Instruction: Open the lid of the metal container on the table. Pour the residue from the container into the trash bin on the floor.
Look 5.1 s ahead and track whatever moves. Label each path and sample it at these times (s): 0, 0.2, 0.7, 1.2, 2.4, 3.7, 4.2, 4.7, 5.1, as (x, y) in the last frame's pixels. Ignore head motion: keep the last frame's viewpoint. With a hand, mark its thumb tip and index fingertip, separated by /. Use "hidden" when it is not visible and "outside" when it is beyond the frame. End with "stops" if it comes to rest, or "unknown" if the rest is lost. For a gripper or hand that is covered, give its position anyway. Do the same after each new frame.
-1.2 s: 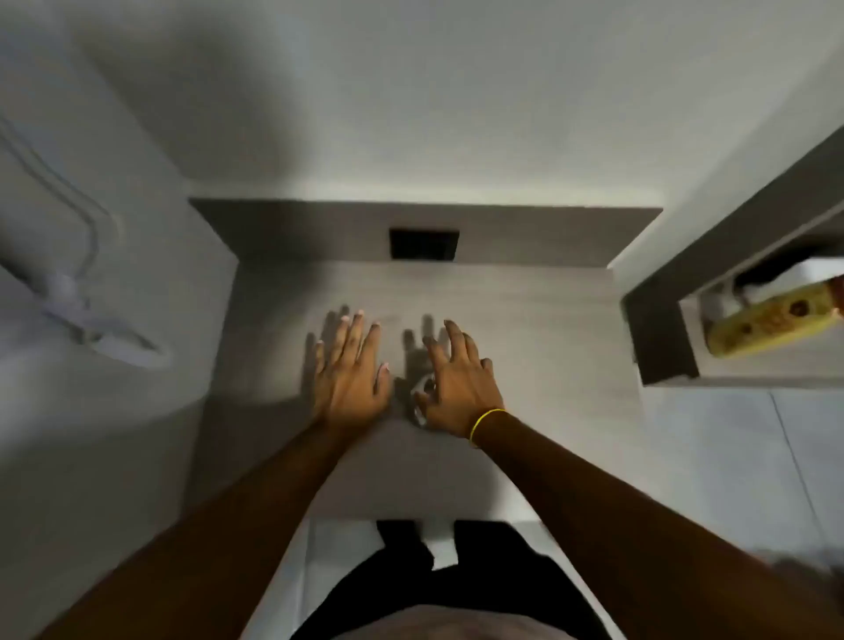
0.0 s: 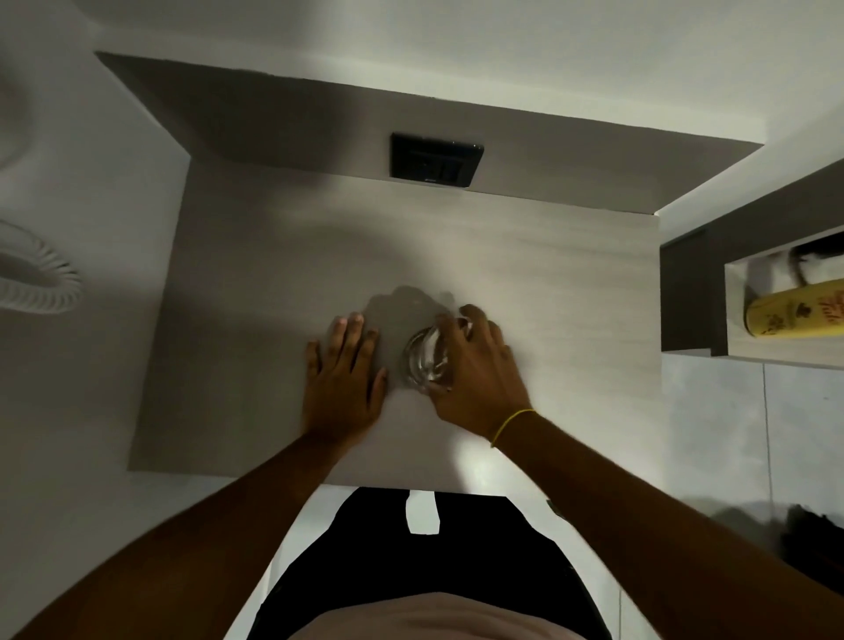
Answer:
round steel lid with center hole: (444, 351) (485, 326) (474, 311) (487, 302) (507, 318) stops
round steel container: (430, 362) (430, 362) (430, 362) (430, 362) (512, 371) (610, 485) (608, 477) (607, 476) (650, 508)
left hand: (380, 367)/(367, 329) (379, 368)/(367, 331) (379, 366)/(366, 329) (378, 366)/(366, 329) (411, 397)/(415, 357) (638, 496)/(640, 483) (643, 502)/(649, 489) (641, 504)/(666, 487) (647, 505)/(684, 483)
right hand: (432, 393)/(442, 321) (462, 357)/(484, 295) (451, 344)/(462, 283) (463, 335)/(477, 276) (525, 395)/(529, 364) (607, 499)/(617, 470) (609, 489)/(607, 462) (604, 489)/(607, 467) (651, 528)/(661, 534)

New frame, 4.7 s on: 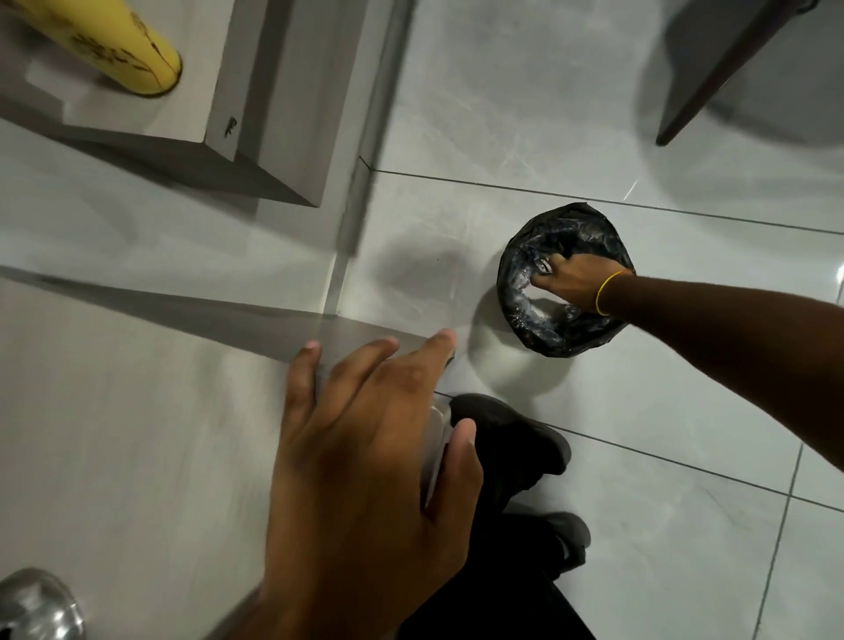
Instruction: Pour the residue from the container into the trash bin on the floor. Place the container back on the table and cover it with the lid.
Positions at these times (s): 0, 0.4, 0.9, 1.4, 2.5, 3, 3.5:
round steel lid with center hole: (32, 615) (32, 615) (32, 615) (32, 615) outside outside outside
round steel container: (547, 269) (579, 256) (132, 518) outside outside stops
left hand: (459, 425)/(437, 342) (454, 421)/(415, 316) outside outside outside outside outside
right hand: (565, 282)/(534, 266) (608, 269)/(622, 255) outside outside outside outside outside

